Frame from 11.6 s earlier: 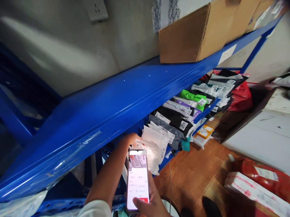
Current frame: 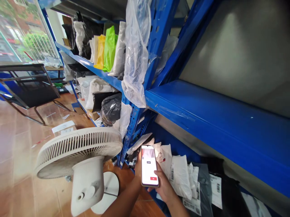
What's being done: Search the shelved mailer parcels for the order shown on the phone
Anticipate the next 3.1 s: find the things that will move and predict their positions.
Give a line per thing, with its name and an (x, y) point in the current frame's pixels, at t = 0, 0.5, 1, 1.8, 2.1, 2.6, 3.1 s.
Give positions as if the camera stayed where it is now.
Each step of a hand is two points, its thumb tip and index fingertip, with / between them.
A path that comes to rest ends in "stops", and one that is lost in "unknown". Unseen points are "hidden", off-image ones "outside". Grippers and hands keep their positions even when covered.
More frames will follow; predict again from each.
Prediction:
smartphone: (149, 166) (160, 164) (150, 164) (147, 163) (146, 164) (151, 168) (166, 172)
white mailer parcel: hidden (149, 157) (149, 151) hidden hidden hidden hidden
right hand: (153, 169)/(150, 157) (163, 166)/(163, 156) (150, 166)/(150, 154) (147, 166)/(147, 154) (147, 171)/(147, 153) (151, 181)/(152, 156) (165, 179)/(167, 163)

